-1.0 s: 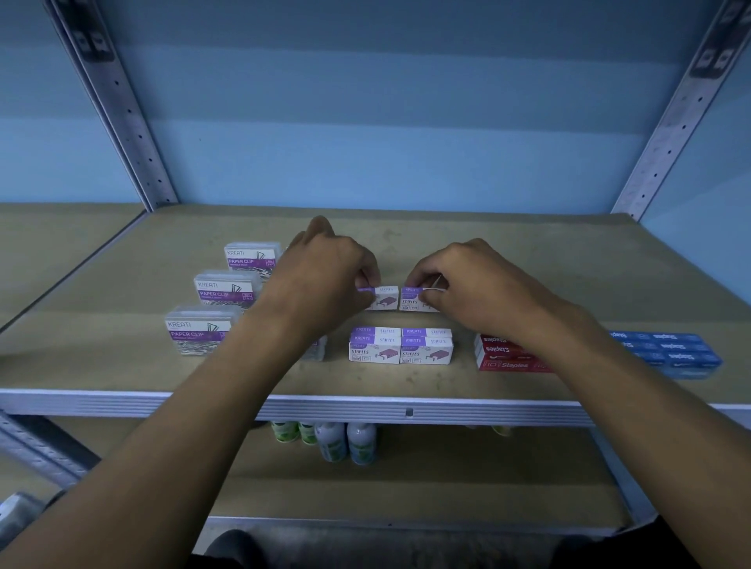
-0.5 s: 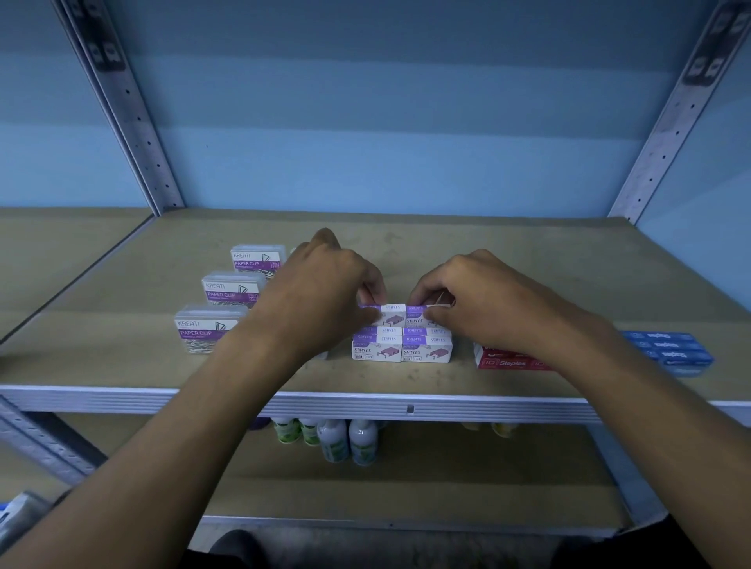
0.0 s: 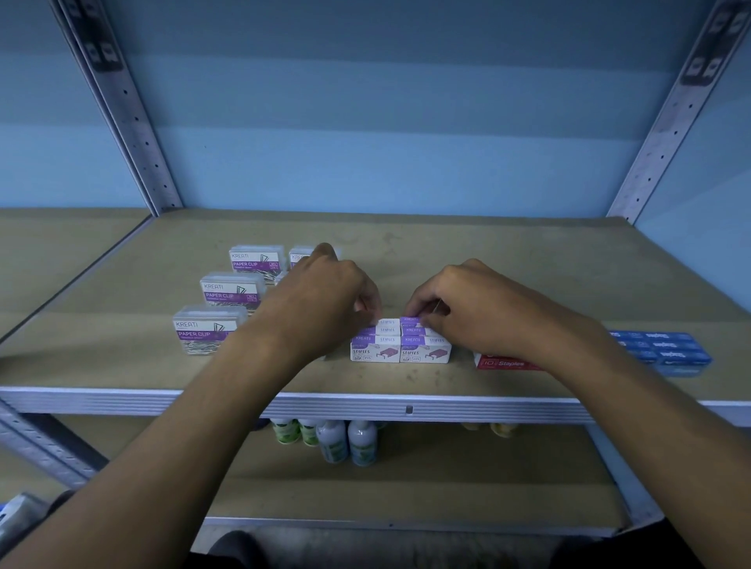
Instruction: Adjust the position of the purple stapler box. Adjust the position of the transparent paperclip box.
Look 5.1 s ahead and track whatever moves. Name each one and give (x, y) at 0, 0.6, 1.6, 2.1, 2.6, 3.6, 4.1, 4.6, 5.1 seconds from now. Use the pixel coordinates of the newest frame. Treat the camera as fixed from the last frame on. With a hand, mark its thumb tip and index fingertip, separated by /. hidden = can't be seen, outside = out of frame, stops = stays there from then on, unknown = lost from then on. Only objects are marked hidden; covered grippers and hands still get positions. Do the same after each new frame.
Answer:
purple and white staple box: (379, 325) (378, 324) hidden hidden (358, 321) stops
clear paperclip box: (232, 291) (232, 291) (232, 291) (230, 293) (223, 291) (222, 312) (227, 310) (232, 310) (233, 307)
clear paperclip box: (283, 279) (283, 279) (283, 279) (282, 288) (272, 289) (284, 309) (289, 308) (295, 307) (299, 306)
clear paperclip box: (208, 330) (208, 330) (208, 330) (208, 330) (208, 330) (210, 334) (224, 334) stops
left hand: (373, 307)/(381, 309) (389, 348)/(381, 313) (226, 278)/(248, 259) (230, 288)/(247, 270) (220, 280)/(235, 264) (219, 340)/(239, 289) (219, 336)/(241, 290) (221, 333)/(245, 288) (233, 259)/(230, 232)
right hand: (431, 309)/(406, 318) (408, 356)/(402, 328) (321, 284)/(308, 264) (311, 280)/(301, 270) (304, 275)/(293, 263) (283, 350)/(290, 288) (293, 342)/(290, 288) (295, 340)/(290, 286) (294, 276)/(302, 242)

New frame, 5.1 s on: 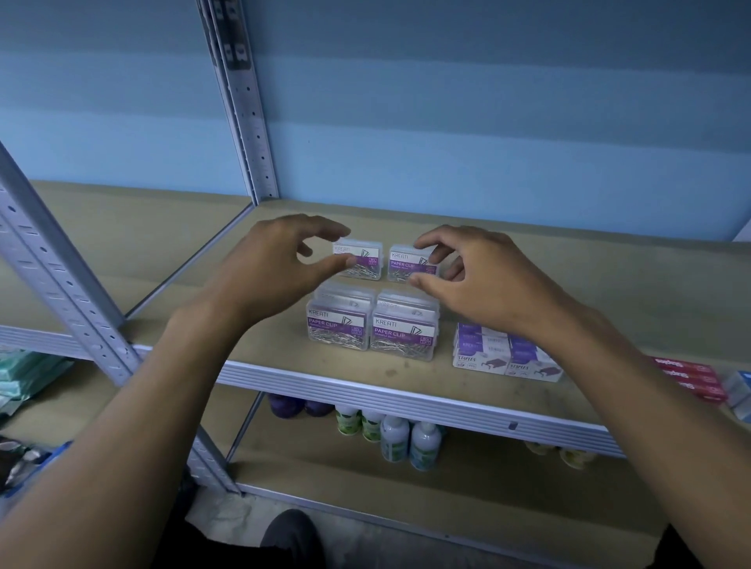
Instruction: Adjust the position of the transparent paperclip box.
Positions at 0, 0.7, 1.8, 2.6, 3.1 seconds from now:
clear paperclip box: (358, 259) (358, 259) (352, 274) (352, 285) (351, 282)
clear paperclip box: (413, 264) (413, 264) (411, 280) (408, 290) (411, 288)
left hand: (357, 255)/(351, 228) (354, 251)/(359, 227) (338, 264)/(351, 249) (336, 272)/(348, 269) (340, 325)/(351, 271)
right hand: (408, 277)/(414, 244) (419, 266)/(412, 244) (426, 276)/(415, 264) (428, 284)/(413, 286) (396, 337)/(403, 279)

